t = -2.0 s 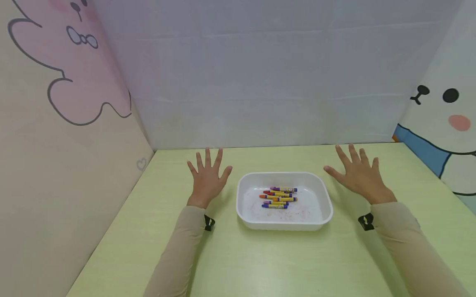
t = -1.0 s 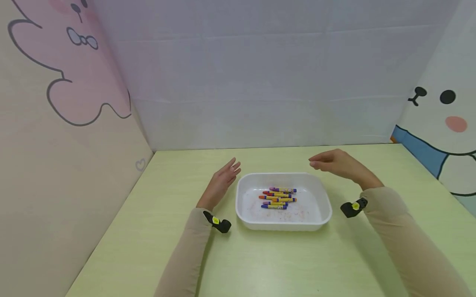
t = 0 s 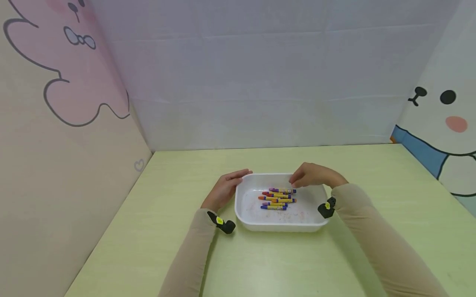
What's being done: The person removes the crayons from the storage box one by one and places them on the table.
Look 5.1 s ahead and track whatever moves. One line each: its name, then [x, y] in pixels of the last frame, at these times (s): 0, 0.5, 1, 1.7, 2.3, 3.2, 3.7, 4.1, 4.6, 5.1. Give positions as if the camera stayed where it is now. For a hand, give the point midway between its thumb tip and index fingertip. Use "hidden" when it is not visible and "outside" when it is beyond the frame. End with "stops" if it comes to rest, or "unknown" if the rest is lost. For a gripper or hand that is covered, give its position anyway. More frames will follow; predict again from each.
dark purple crayon: [285, 191] [285, 191] [284, 191] [283, 186] [292, 176] [321, 168] [333, 171] stops
right hand: [290, 185] [289, 192] [288, 192] [289, 188] [298, 178] [326, 172] [336, 175] [339, 179] [339, 179] [339, 173]

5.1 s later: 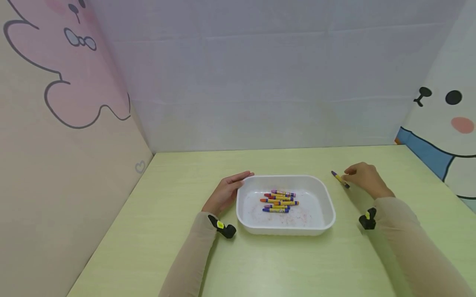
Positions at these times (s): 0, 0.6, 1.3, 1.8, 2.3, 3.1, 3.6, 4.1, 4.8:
orange crayon: [286, 203] [286, 203] [286, 203] [286, 203] [284, 203] [283, 204] [288, 189] [318, 162] [344, 173]
right hand: [342, 175] [324, 163] [292, 176] [287, 196] [287, 203] [288, 204] [291, 192] [319, 166] [345, 176]

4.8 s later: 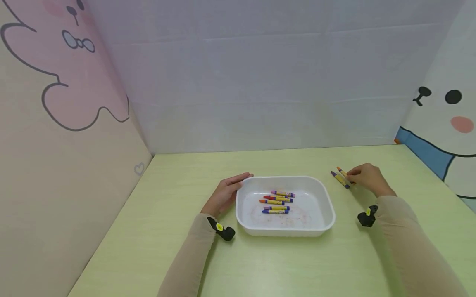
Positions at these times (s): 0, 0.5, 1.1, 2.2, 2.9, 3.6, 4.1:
red crayon: [281, 199] [281, 199] [281, 199] [280, 199] [280, 200] [290, 178] [321, 165]
right hand: [345, 176] [346, 178] [322, 162] [288, 200] [287, 201] [298, 181] [327, 170]

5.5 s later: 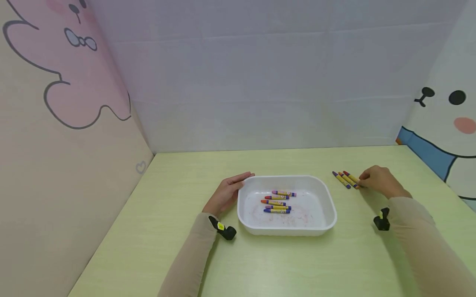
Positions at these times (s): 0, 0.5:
right hand: [359, 182] [347, 168]

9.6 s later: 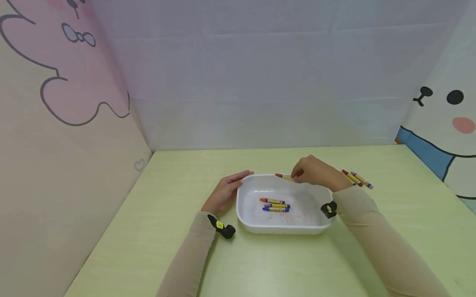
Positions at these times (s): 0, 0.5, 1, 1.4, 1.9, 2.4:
red crayon: [286, 177] [313, 164] [342, 165] [359, 172] [364, 178] [365, 178]
right hand: [292, 180] [318, 168] [346, 170] [364, 176] [371, 182] [368, 176]

